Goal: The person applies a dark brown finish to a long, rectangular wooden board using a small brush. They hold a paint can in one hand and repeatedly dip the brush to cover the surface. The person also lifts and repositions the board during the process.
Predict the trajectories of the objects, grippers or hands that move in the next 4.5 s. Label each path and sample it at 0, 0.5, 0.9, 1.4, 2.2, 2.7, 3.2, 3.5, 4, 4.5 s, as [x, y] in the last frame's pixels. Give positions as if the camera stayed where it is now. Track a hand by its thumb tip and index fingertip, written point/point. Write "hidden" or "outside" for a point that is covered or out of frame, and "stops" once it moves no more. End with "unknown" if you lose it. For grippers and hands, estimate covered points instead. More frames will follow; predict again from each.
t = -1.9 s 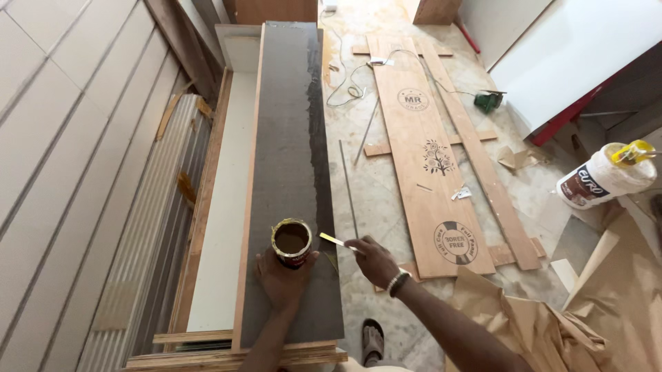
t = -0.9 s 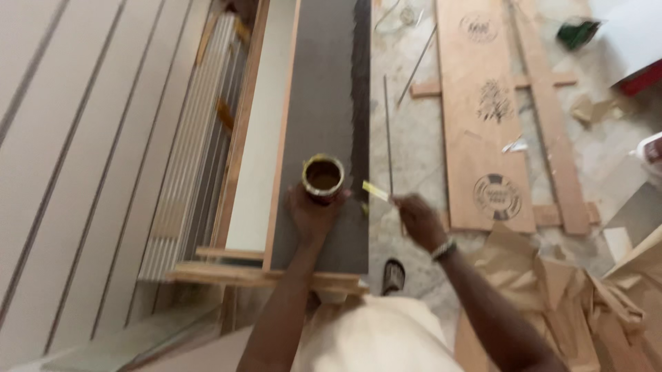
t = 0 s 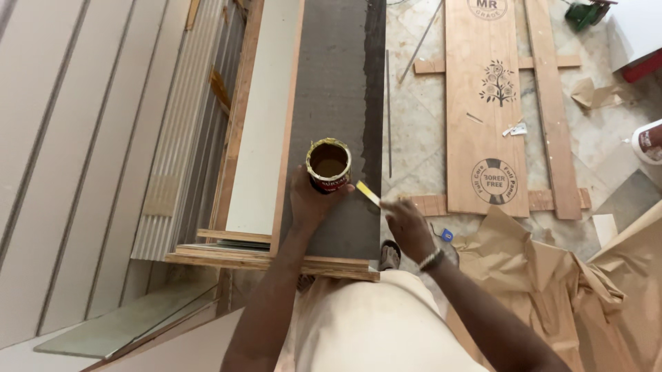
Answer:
small open tin can: [329, 165] [312, 178] [307, 170] [318, 170] [316, 179] [316, 183] [315, 184] [314, 185] [315, 192] [322, 186]
thin yellow-tipped applicator brush: [380, 204] [371, 179] [360, 191] [368, 219] [375, 240] [371, 259] [381, 253] [379, 257] [381, 267] [375, 274]
long dark laminate board: [337, 98] [337, 98] [337, 98] [337, 98] [337, 98] [337, 98] [337, 98] [321, 106] [319, 116] [298, 77]
left hand: [353, 187]/[321, 167] [324, 198]/[305, 173] [322, 189]/[308, 168] [337, 195]/[317, 166] [330, 204]/[310, 176] [329, 209]/[308, 181] [330, 209]/[309, 180] [329, 209]/[307, 181] [331, 213]/[309, 184] [337, 208]/[315, 177]
right hand: [388, 215]/[382, 204] [379, 186]/[376, 180] [368, 192]/[363, 189] [375, 229]/[371, 221] [385, 246]/[378, 239] [379, 269]/[375, 260] [389, 262]/[384, 254] [388, 264]/[383, 257] [391, 273]/[385, 266] [373, 286]/[375, 278]

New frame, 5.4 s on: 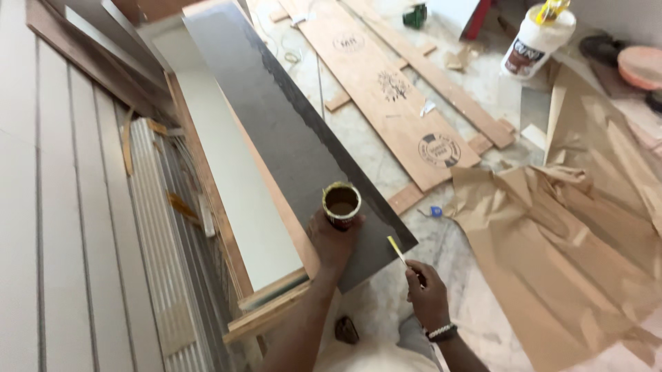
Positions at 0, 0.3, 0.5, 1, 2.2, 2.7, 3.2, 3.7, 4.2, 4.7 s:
thin yellow-tipped applicator brush: [404, 260] [399, 279] [416, 268] [430, 258] [392, 175] [388, 183] [382, 219] [382, 223] [385, 223] [424, 258]
right hand: [408, 270]/[406, 263] [401, 290]/[403, 281] [414, 283]/[417, 272] [435, 266]/[427, 249] [378, 191]/[379, 195] [367, 198]/[362, 198] [387, 229]/[384, 220] [387, 228]/[379, 222] [391, 232]/[382, 230] [433, 276]/[426, 262]

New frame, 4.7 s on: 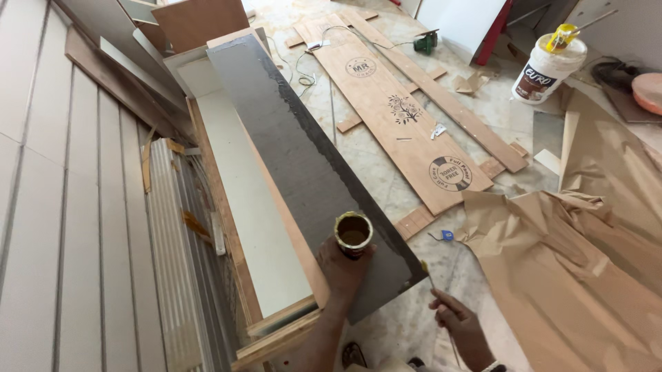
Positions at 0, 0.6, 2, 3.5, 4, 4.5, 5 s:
thin yellow-tipped applicator brush: [432, 289] [429, 306] [435, 275] [426, 288] [404, 315] [428, 292] [397, 323]
right hand: [441, 309]/[434, 294] [433, 327]/[432, 308] [445, 292]/[440, 276] [430, 302]/[431, 289] [403, 329]/[408, 314] [426, 306]/[428, 292] [397, 342]/[402, 323]

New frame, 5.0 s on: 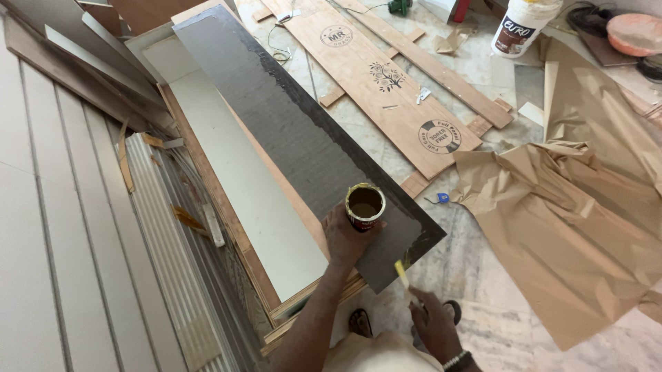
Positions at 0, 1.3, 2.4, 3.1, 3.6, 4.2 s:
thin yellow-tipped applicator brush: [410, 289] [443, 264] [422, 286] [389, 304] [401, 309] [395, 301]
right hand: [412, 306]/[414, 288] [445, 283]/[444, 268] [427, 306]/[427, 291] [397, 319]/[394, 306] [411, 329]/[404, 308] [404, 314]/[399, 297]

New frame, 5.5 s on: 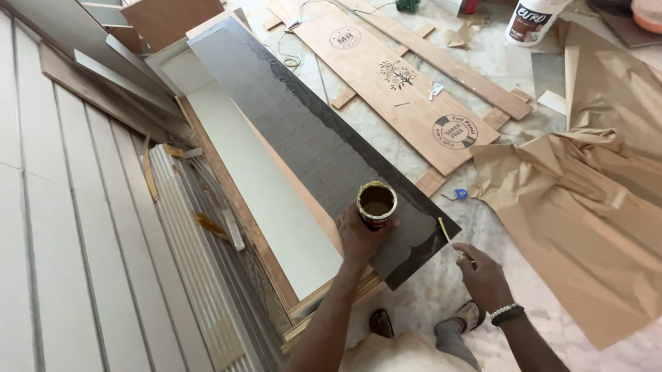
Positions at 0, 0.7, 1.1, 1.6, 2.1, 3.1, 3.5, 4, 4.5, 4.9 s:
small open tin can: [376, 205] [377, 199] [375, 199] [365, 207] [346, 260] [275, 224] [278, 218] [289, 212] stops
thin yellow-tipped applicator brush: [451, 244] [412, 283] [421, 295] [450, 259] [498, 232] [487, 225] [481, 219] [461, 217] [455, 217] [453, 216]
long dark laminate board: [303, 137] [303, 137] [303, 137] [303, 137] [303, 137] [303, 137] [303, 137] [335, 130] [338, 135] [327, 140]
left hand: [395, 222]/[364, 201] [397, 219]/[363, 192] [395, 218]/[364, 192] [385, 222]/[357, 202] [369, 259]/[333, 247] [293, 226]/[268, 224] [290, 224]/[268, 235] [377, 223]/[337, 216] [362, 224]/[320, 230] [360, 223]/[320, 224]
right hand: [460, 258]/[456, 245] [428, 299]/[416, 283] [431, 303]/[418, 291] [459, 259]/[443, 248] [498, 232]/[473, 228] [472, 239]/[468, 226] [470, 230]/[464, 224] [454, 219]/[443, 214] [452, 220]/[440, 218] [450, 220]/[439, 217]

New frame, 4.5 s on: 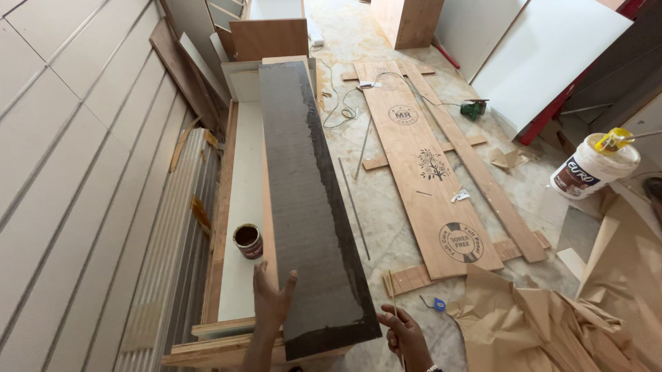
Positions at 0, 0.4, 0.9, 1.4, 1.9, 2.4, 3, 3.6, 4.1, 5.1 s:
thin yellow-tipped applicator brush: [395, 313] [396, 312] [397, 310] [388, 308] [391, 317] [394, 318] [407, 322] [405, 285] [439, 259] [504, 251]
long dark laminate board: [306, 186] [296, 187] [291, 185] [298, 184] [303, 184] [303, 181] [303, 179] [318, 167] [336, 161] [362, 139]
left hand: [296, 273]/[263, 262] [298, 272]/[268, 258] [314, 282]/[287, 263] [319, 281]/[297, 263] [326, 275]/[310, 261] [337, 277]/[321, 262] [344, 274]/[331, 260] [343, 252]/[331, 246] [349, 234]/[348, 239] [407, 187]/[409, 192]
right hand: [389, 313]/[384, 308] [390, 314]/[385, 308] [392, 313]/[385, 307] [379, 322]/[381, 313] [379, 331]/[383, 329] [382, 334]/[386, 330] [389, 334]/[391, 334] [392, 300]/[390, 297] [425, 267]/[419, 264] [474, 250]/[467, 248]

